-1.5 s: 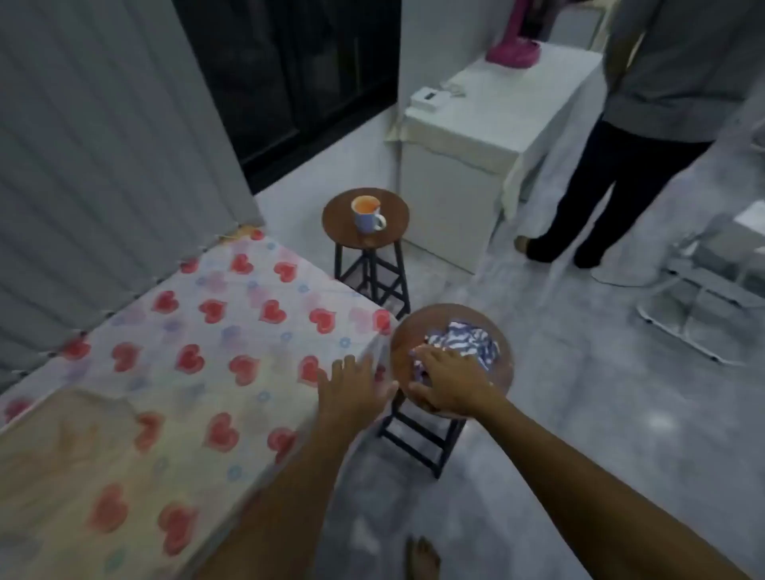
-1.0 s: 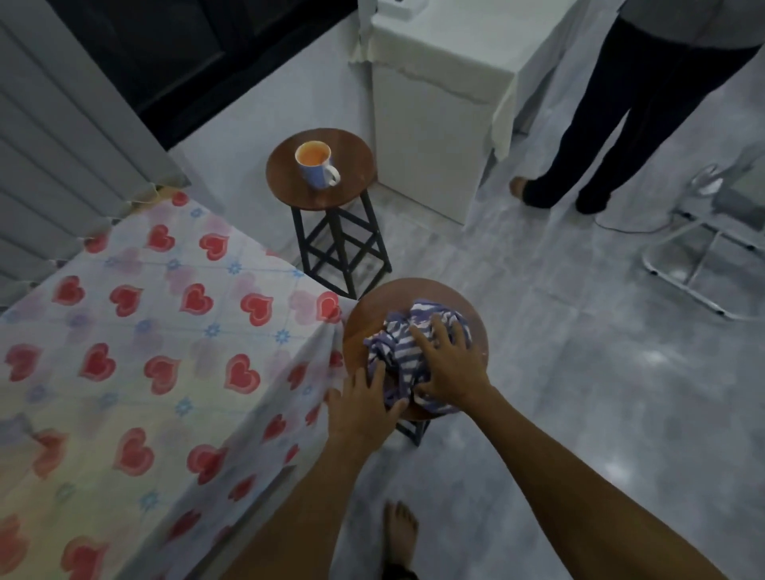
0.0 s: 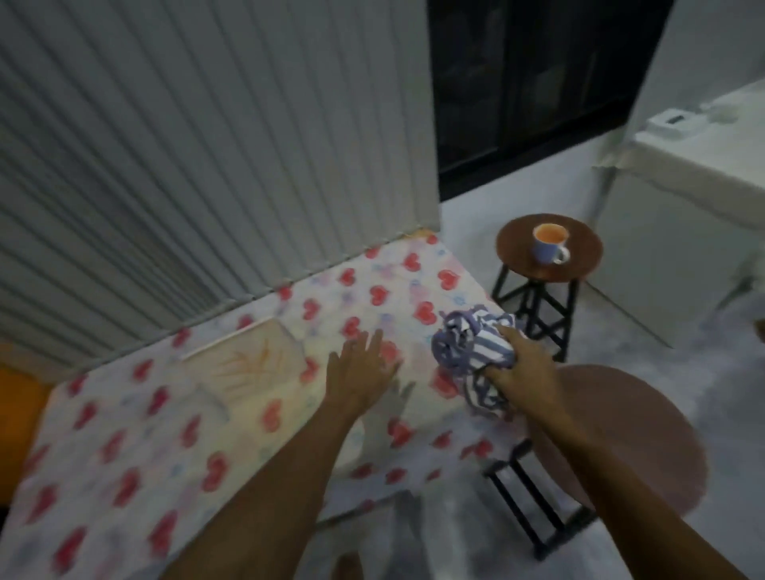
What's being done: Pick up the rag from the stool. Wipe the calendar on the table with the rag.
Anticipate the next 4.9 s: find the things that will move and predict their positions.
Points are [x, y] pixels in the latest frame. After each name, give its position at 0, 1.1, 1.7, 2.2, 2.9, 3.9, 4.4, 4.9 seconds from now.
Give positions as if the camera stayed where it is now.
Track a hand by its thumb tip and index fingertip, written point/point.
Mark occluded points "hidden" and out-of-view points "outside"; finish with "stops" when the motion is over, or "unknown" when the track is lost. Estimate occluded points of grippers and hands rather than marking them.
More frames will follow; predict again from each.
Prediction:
blue and white striped rag: [477, 354] [236, 354] [230, 328] [234, 302] [224, 309] [190, 276] [219, 305] [184, 325]
cream desk calendar: [245, 365] [285, 366] [299, 323] [286, 314] [270, 327] [290, 340] [256, 328] [266, 317]
left hand: [398, 357]/[377, 328] [221, 337]/[231, 334] [217, 309]/[228, 316] [211, 308]/[221, 311] [173, 312]/[191, 318] [179, 311]/[180, 329] [148, 309]/[159, 322] [167, 315]/[174, 317]
right hand: [481, 368]/[492, 334] [259, 363]/[261, 341] [245, 346]/[261, 313] [230, 296]/[251, 279] [242, 299]/[246, 286] [201, 270]/[201, 265] [236, 296]/[237, 295] [209, 336]/[208, 319]

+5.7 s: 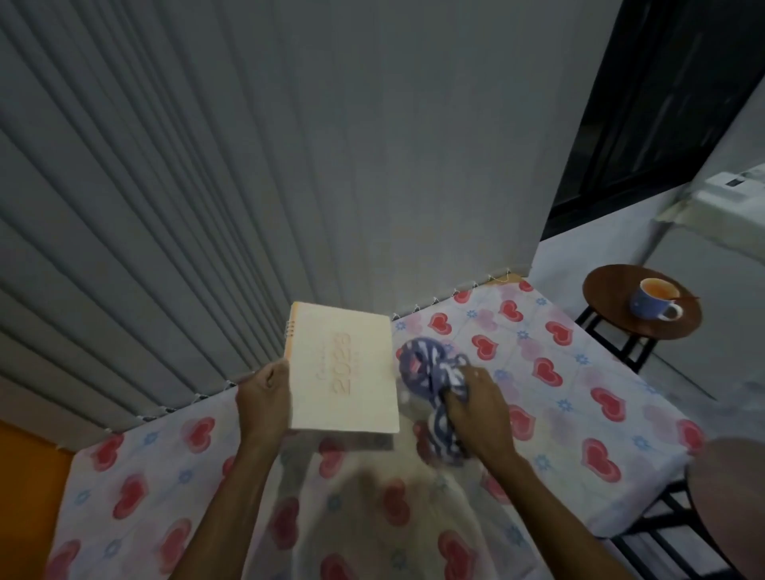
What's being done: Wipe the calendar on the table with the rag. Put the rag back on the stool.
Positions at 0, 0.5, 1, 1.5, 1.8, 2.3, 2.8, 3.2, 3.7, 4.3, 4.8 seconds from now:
blue and white striped rag: [434, 386] [377, 369] [352, 397] [442, 347] [469, 347] [546, 379] [548, 416] [516, 419] [515, 418] [736, 508] outside
cream desk calendar: [342, 368] [363, 392] [363, 360] [393, 382] [410, 385] [475, 392] [392, 415] [379, 433] [385, 427] [369, 435] [369, 435]
left hand: [281, 367]/[289, 388] [317, 370]/[331, 378] [303, 386]/[315, 391] [335, 379]/[352, 384] [369, 387]/[383, 395] [466, 381]/[472, 381] [410, 390]/[408, 389] [384, 416]/[383, 415] [433, 408]/[411, 385] outside/[746, 481] outside/[702, 476]
right hand: [452, 382]/[448, 383] [384, 355]/[380, 337] [347, 420]/[345, 388] [449, 320]/[450, 313] [489, 318]/[491, 314] [593, 380]/[590, 355] [600, 414]/[595, 391] [556, 410]/[552, 389] [556, 413]/[553, 389] outside [743, 513]/[745, 473]

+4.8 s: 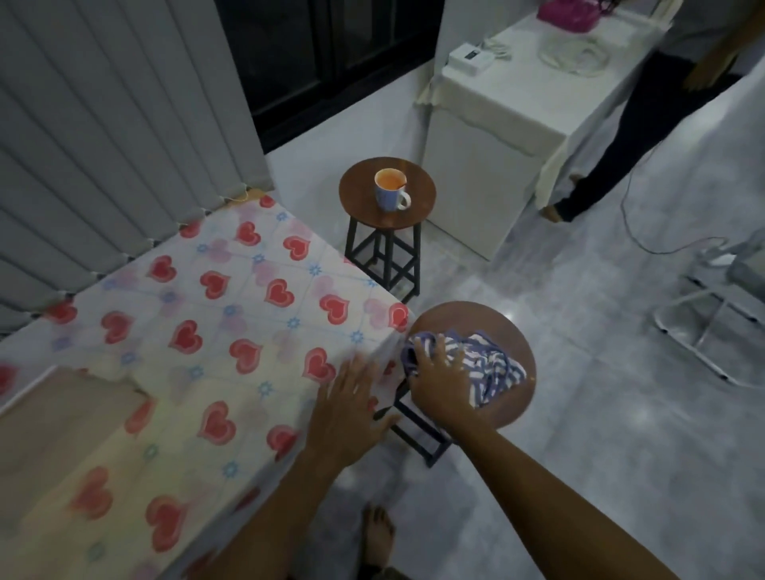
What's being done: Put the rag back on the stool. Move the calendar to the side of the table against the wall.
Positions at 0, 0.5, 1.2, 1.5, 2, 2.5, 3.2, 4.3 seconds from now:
blue and white striped rag: [475, 367] [458, 345] [458, 345] [458, 345] [458, 345] hidden hidden hidden
cream desk calendar: [60, 433] [60, 433] [81, 420] [61, 397] [59, 415] outside outside [17, 341]
left hand: [400, 411]/[372, 359] [18, 505]/outside outside outside outside outside outside outside
right hand: [412, 373]/[420, 339] [130, 407]/[137, 356] [64, 413]/[71, 384] [56, 397]/[52, 362] [40, 404]/[49, 368] outside outside [9, 329]/[16, 291]

